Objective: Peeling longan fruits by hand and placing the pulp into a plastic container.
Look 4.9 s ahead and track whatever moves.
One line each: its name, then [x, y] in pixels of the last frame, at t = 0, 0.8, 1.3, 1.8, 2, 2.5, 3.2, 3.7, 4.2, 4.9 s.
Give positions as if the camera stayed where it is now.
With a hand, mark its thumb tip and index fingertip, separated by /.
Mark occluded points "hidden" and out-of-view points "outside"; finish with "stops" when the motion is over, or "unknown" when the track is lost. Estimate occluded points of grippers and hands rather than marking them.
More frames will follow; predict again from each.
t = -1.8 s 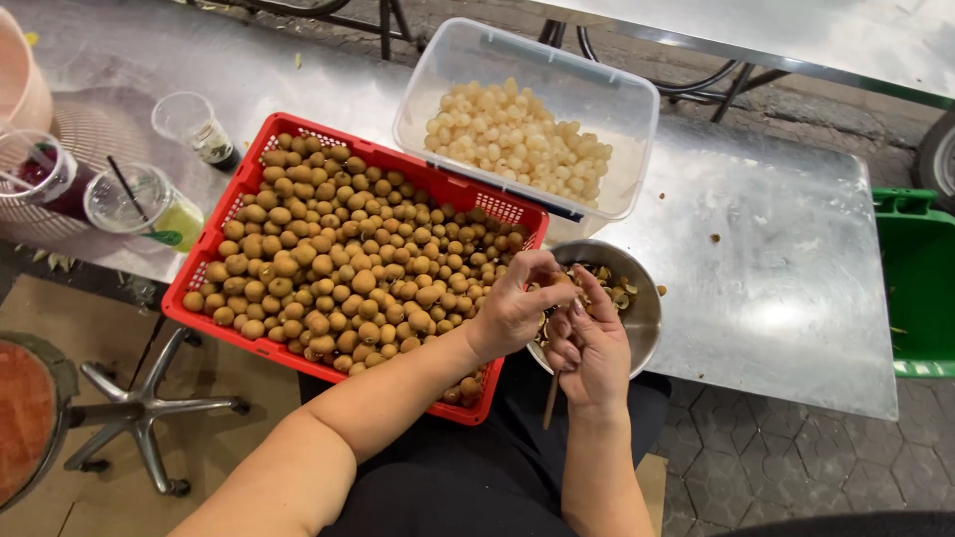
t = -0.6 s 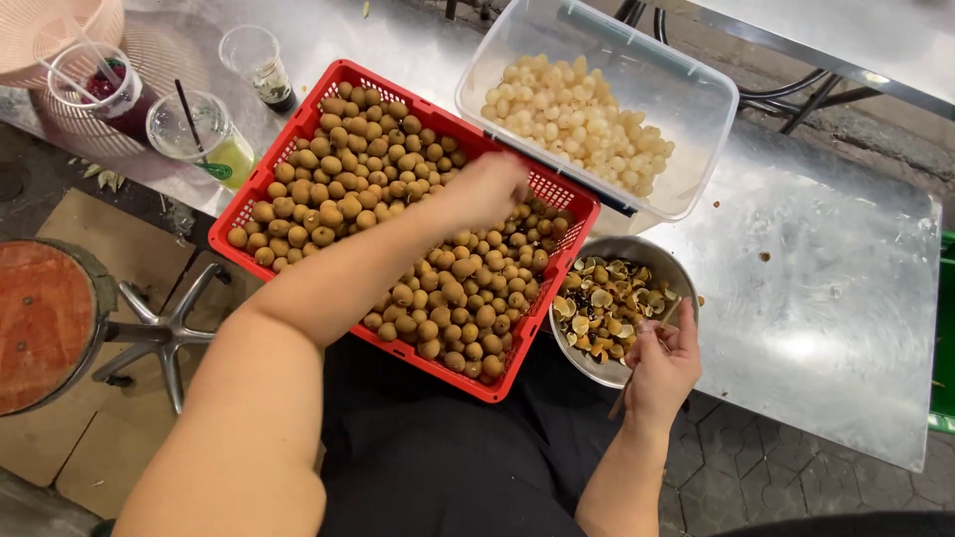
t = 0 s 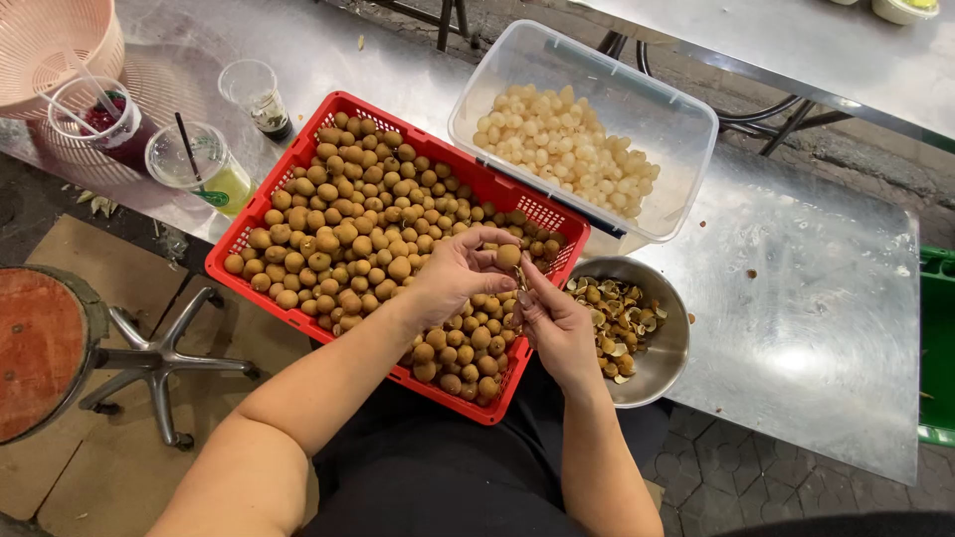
thin wooden-handled pitting tool: [527, 309] [557, 332] [586, 369] [629, 334] [583, 328] [576, 329] [582, 330] [608, 346] [652, 363] [598, 348]
longan fruit: [507, 257] [539, 281] [572, 285] [568, 266] [563, 276] [560, 286] [538, 292] [583, 297] [594, 284] [586, 282]
left hand: [508, 277]/[517, 242] [547, 300]/[551, 266] [570, 300]/[580, 264] [554, 271]/[571, 240] [556, 284]/[565, 258] [557, 294]/[564, 272] [542, 299]/[542, 286] [579, 298]/[584, 289] [590, 282]/[593, 272] [579, 291]/[589, 270]
right hand: [527, 299]/[528, 259] [554, 326]/[547, 290] [601, 321]/[613, 284] [613, 320]/[650, 285] [576, 316]/[581, 280] [567, 315]/[570, 287] [562, 309]/[556, 295] [579, 313]/[580, 305] [625, 317]/[635, 310] [593, 313]/[600, 278]

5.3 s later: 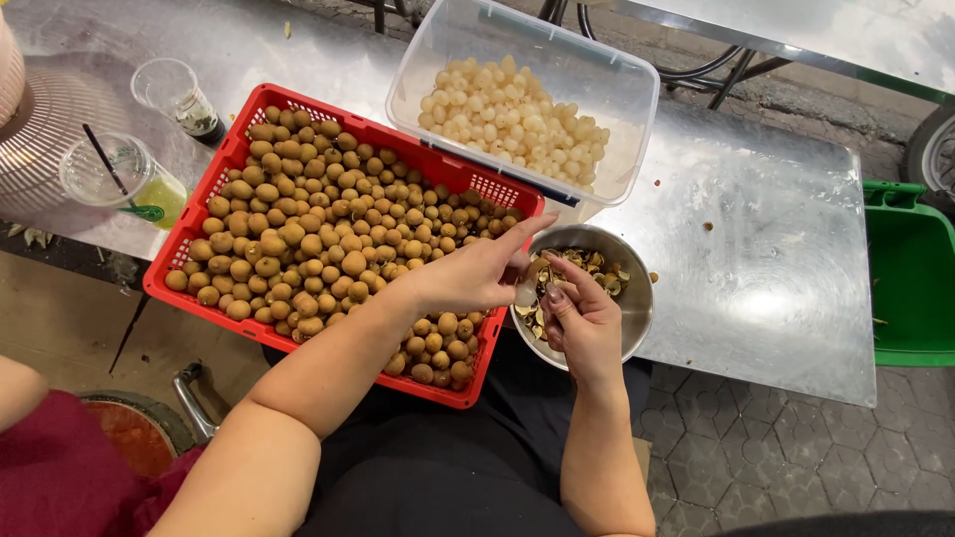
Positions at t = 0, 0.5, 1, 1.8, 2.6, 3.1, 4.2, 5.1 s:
thin wooden-handled pitting tool: [552, 316] [607, 301] [559, 273] [463, 285] [544, 292] [517, 298] [552, 306] [530, 312]
longan fruit: [527, 288] [509, 223] hidden hidden hidden hidden hidden hidden
longan fruit: hidden hidden hidden [433, 242] [495, 253] [492, 262] [520, 265] [509, 263]
left hand: [522, 295]/[551, 225] [510, 227]/[517, 199] [410, 247]/[411, 234] [434, 256]/[437, 229] [488, 261]/[494, 239] [487, 259]/[493, 258] [514, 270]/[519, 253] [501, 269]/[510, 250]
right hand: [552, 293]/[549, 262] [603, 290]/[619, 258] [545, 261]/[562, 230] [455, 278]/[446, 244] [531, 293]/[549, 250] [502, 286]/[506, 264] [528, 284]/[538, 264] [530, 287]/[531, 256]

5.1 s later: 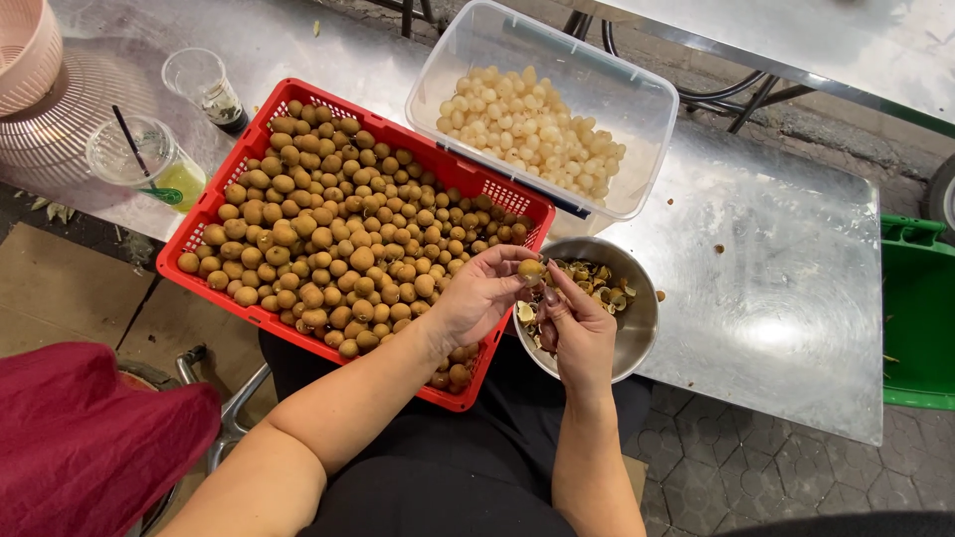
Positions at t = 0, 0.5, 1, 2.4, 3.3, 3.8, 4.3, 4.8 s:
thin wooden-handled pitting tool: [548, 321] [545, 315] [551, 326] [464, 294] [551, 308] [544, 318] [551, 330] [555, 332]
longan fruit: [530, 270] [525, 269] [532, 291] hidden hidden hidden hidden hidden
longan fruit: hidden hidden hidden [432, 249] [493, 257] [519, 275] [507, 286] [509, 292]
left hand: [521, 276]/[532, 257] [519, 273]/[530, 259] [523, 295]/[542, 237] [439, 268]/[439, 235] [488, 272]/[493, 238] [517, 286]/[522, 264] [511, 277]/[511, 283] [511, 299]/[517, 280]
right hand: [549, 296]/[553, 265] [540, 303]/[543, 269] [548, 297]/[548, 267] [463, 282]/[454, 250] [544, 297]/[564, 257] [532, 300]/[534, 280] [519, 296]/[521, 290] [519, 308]/[519, 288]

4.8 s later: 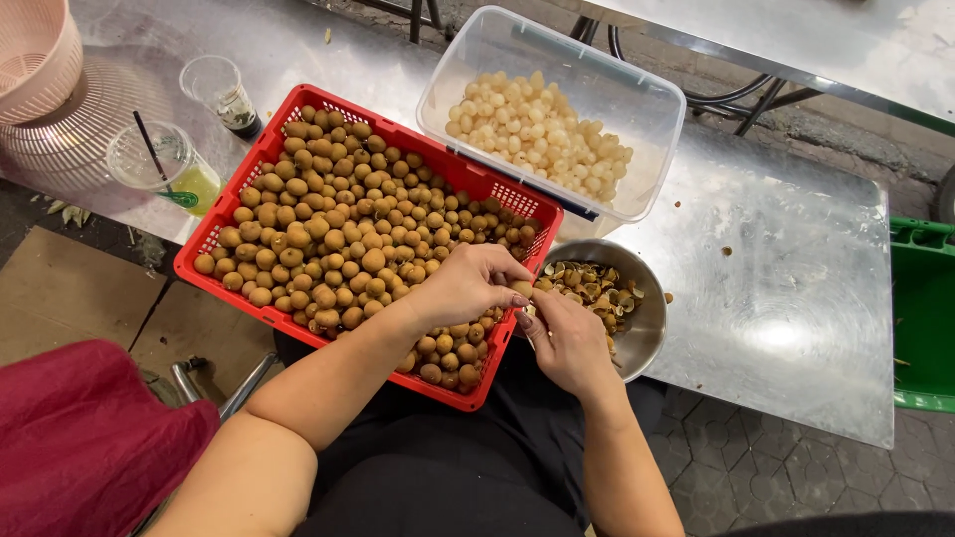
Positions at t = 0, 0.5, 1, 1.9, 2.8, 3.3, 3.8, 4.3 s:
thin wooden-handled pitting tool: [567, 331] [629, 337] [567, 313] [559, 350] [556, 365] [606, 327] [516, 290] [508, 285]
longan fruit: [521, 291] [569, 263] [549, 259] [540, 254] [567, 279] hidden hidden hidden
left hand: [523, 298]/[529, 279] [563, 270]/[570, 248] [546, 271]/[554, 246] [532, 279]/[544, 270] [553, 296]/[558, 299] [461, 209]/[469, 202] [414, 229]/[419, 219] [459, 232]/[464, 207]
right hand: [532, 307]/[532, 287] [601, 301]/[608, 289] [557, 295]/[561, 261] [559, 300]/[569, 262] [581, 299]/[581, 274] [598, 310]/[608, 291] [509, 286]/[512, 254] [503, 278]/[502, 244]

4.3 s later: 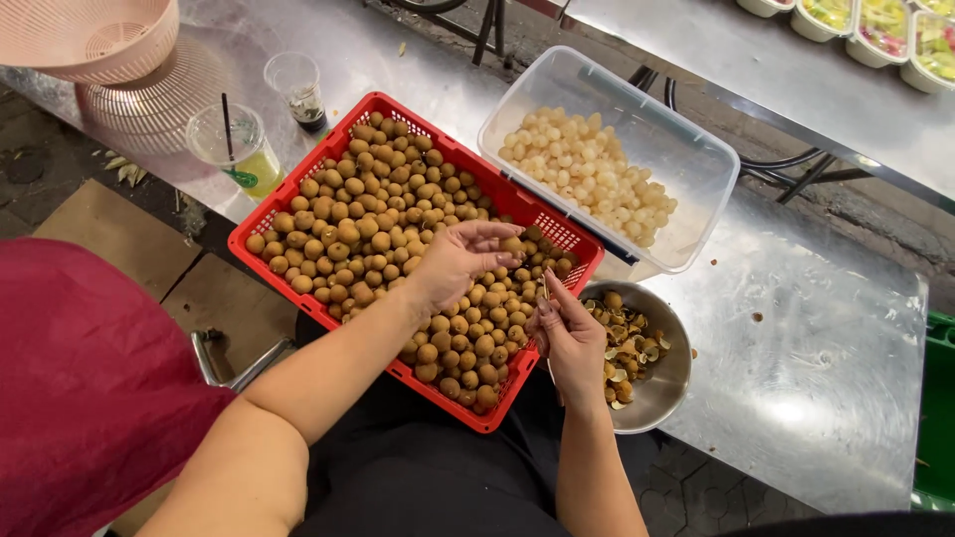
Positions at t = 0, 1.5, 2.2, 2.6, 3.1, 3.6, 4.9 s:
thin wooden-handled pitting tool: [546, 316] [600, 359] [601, 369] [633, 365] [590, 382] [601, 345] [611, 363]
longan fruit: [510, 246] [591, 316] [585, 323] [594, 310] [601, 311] [576, 300] [605, 313]
left hand: [505, 257]/[513, 234] [584, 327]/[595, 311] [581, 319]/[585, 325] [581, 316]/[598, 302] [591, 319]/[602, 299] [576, 300]/[580, 293] [600, 319]/[613, 292]
right hand: [542, 309]/[546, 275] [595, 349]/[604, 320] [589, 363]/[592, 328] [622, 344]/[637, 316] [603, 338]/[607, 309] [584, 319]/[588, 308] [607, 347]/[616, 314]

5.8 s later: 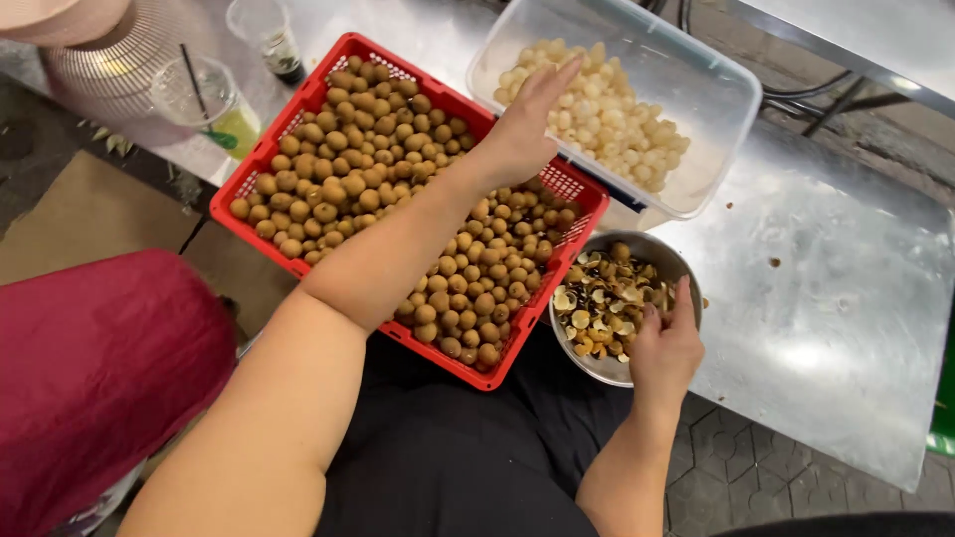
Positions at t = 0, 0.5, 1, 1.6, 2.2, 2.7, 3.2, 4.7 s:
thin wooden-handled pitting tool: [667, 324] [607, 275] [548, 277] [563, 320] [602, 332] [640, 314] [636, 314] [616, 304]
longan fruit: hidden hidden [537, 227] [560, 246] [604, 262] [594, 263] [603, 272] [617, 254]
left hand: [549, 142]/[575, 90] [472, 232]/[481, 225] [530, 239]/[542, 211] [564, 255]/[573, 232] [606, 280]/[611, 257] [587, 264]/[601, 247] [596, 271]/[614, 265] [609, 259]/[623, 238]
right hand: [654, 309]/[687, 274] [603, 266]/[619, 231] [549, 270]/[552, 231] [570, 276]/[577, 244] [598, 299]/[609, 263] [632, 304]/[663, 264] [634, 297]/[648, 267] [618, 281]/[623, 257]

